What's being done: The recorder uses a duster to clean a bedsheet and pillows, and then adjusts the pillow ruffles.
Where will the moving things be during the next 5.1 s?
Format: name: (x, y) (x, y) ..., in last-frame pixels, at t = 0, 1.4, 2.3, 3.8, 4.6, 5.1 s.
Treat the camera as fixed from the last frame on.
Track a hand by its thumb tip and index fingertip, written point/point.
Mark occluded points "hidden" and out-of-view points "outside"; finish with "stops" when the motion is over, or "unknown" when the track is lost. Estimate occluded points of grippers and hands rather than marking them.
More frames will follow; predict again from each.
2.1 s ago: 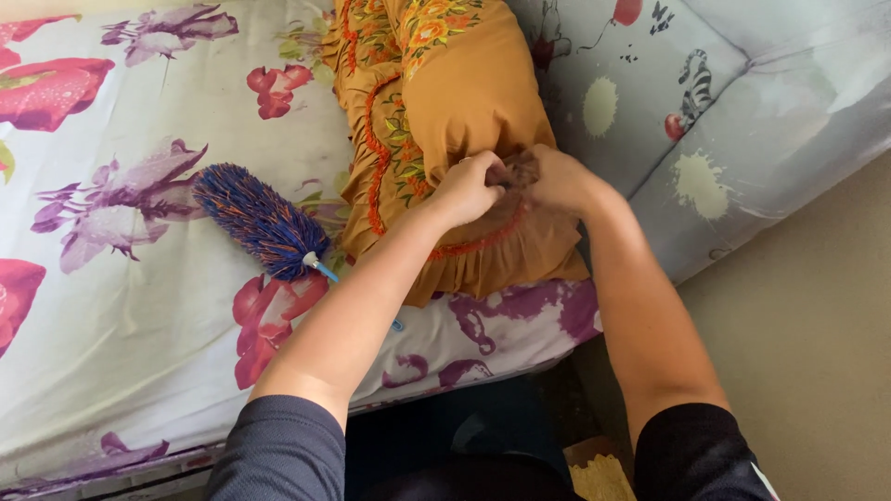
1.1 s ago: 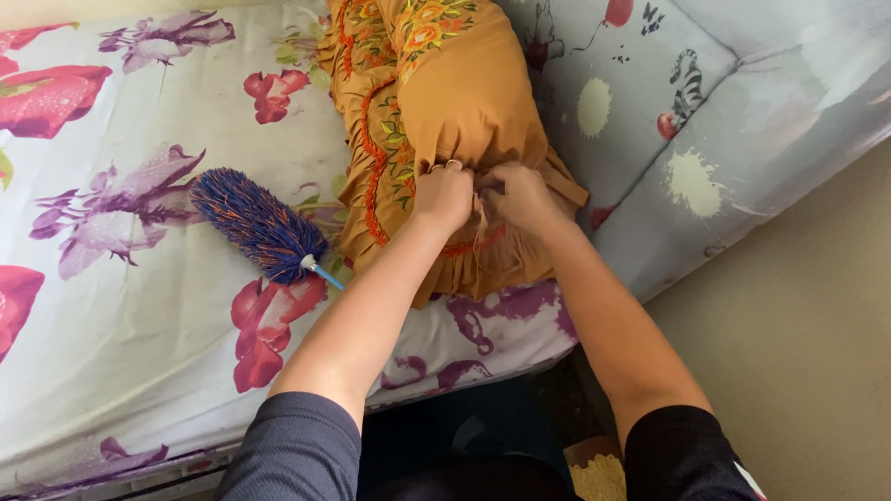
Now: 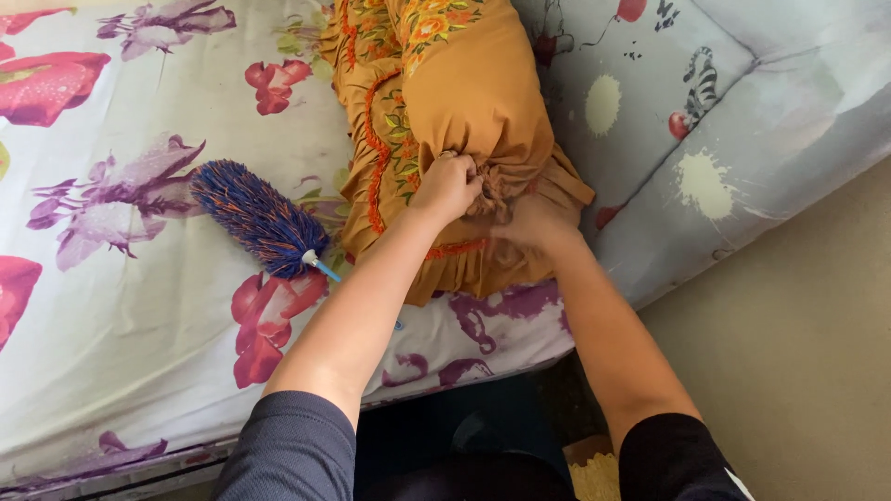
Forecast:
orange embroidered bolster: (457, 31) (463, 44) (468, 44) (469, 49) (487, 46) (479, 58)
left hand: (480, 182)/(469, 179) (466, 137)/(426, 106) (486, 174)/(444, 163) (492, 166)/(484, 120) (517, 176)/(476, 140) (497, 200)/(475, 147)
right hand: (492, 235)/(523, 234) (521, 160)/(532, 139) (494, 200)/(504, 200) (491, 109)/(499, 89) (464, 109)/(458, 83) (477, 116)/(482, 87)

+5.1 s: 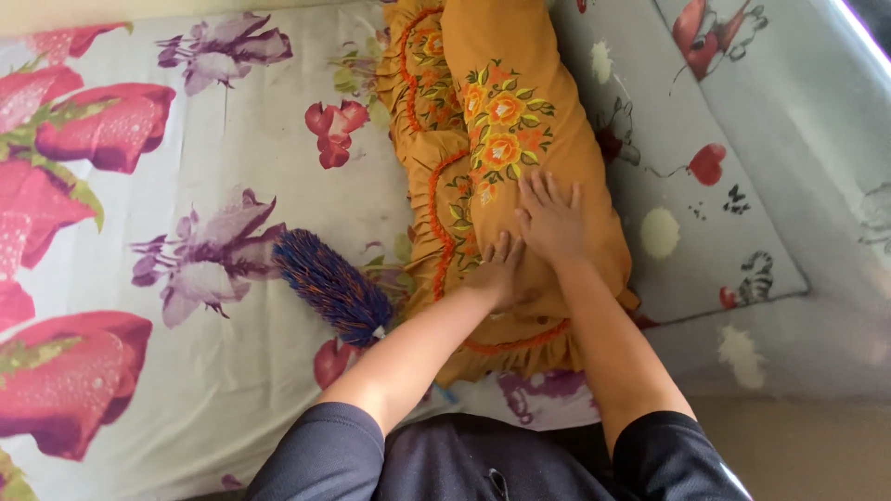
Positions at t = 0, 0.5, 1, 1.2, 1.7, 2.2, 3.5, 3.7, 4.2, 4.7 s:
orange embroidered bolster: (523, 128) (520, 129) (508, 134) (508, 126) (506, 139) (513, 147) (531, 128) stops
left hand: (536, 293)/(517, 232) (522, 200)/(514, 181) (533, 156)/(529, 133) (525, 133)/(519, 111) (515, 110)/(472, 87) (521, 139)/(460, 127) (560, 290)/(491, 242) (541, 337)/(494, 275) (475, 357)/(453, 297) (393, 353)/(368, 303)
right hand: (522, 209)/(528, 175) (535, 202)/(538, 178) (542, 154)/(547, 131) (531, 128)/(538, 102) (519, 94)/(542, 78) (527, 112)/(548, 88) (468, 215)/(463, 190) (440, 243)/(450, 204) (449, 257)/(457, 226) (438, 265)/(458, 239)

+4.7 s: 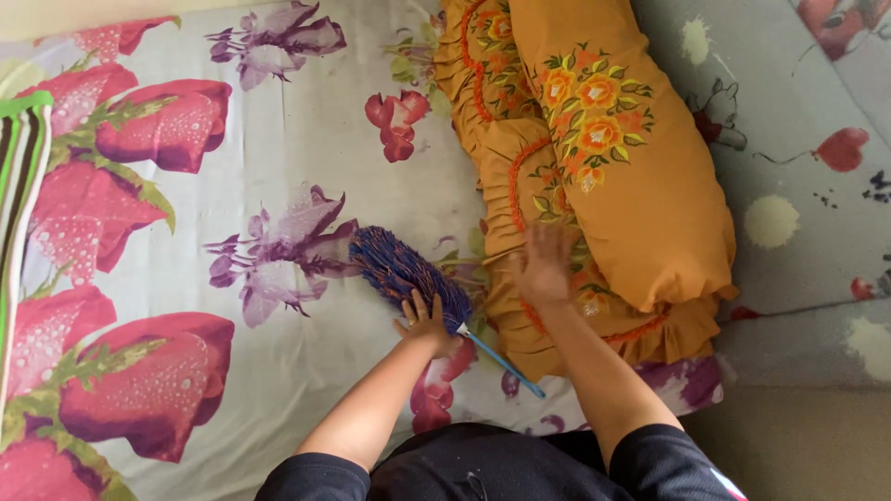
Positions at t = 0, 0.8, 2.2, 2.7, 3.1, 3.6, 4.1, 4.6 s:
left hand: (466, 343)/(436, 292) (502, 301)/(470, 263) (497, 167)/(474, 175) (461, 179)/(457, 183) (474, 155)/(472, 161) (483, 170)/(482, 181) (482, 154)/(480, 168) (478, 156)/(473, 171)
right hand: (514, 253)/(533, 226) (534, 242)/(537, 217) (520, 182)/(525, 169) (515, 152)/(520, 137) (514, 152)/(519, 139) (513, 154)/(518, 140) (523, 150)/(529, 124) (522, 146)/(527, 124)

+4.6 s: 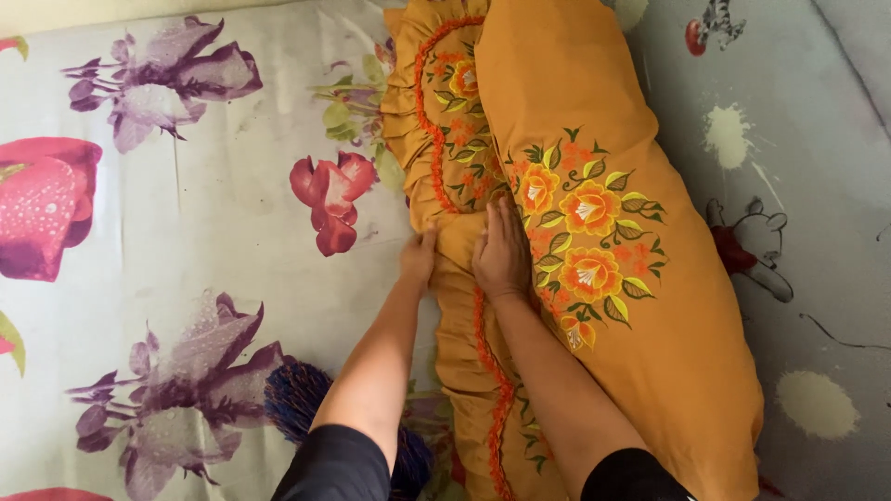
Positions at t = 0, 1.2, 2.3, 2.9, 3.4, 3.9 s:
blue and orange duster: (315, 411) (315, 411) (315, 411) (315, 411) (367, 382) (395, 365)
orange ruffled pillow: (532, 376) (537, 397) (558, 431) (566, 436) stops
left hand: (433, 225)/(429, 237) (460, 339)/(450, 335) (484, 478)/(477, 451) (412, 473)/(408, 463) outside/(392, 470) outside/(346, 487)
right hand: (486, 231)/(493, 201) (497, 244)/(502, 221) (511, 410)/(515, 367) (455, 489)/(446, 457) (447, 472)/(444, 450) (433, 472)/(432, 439)

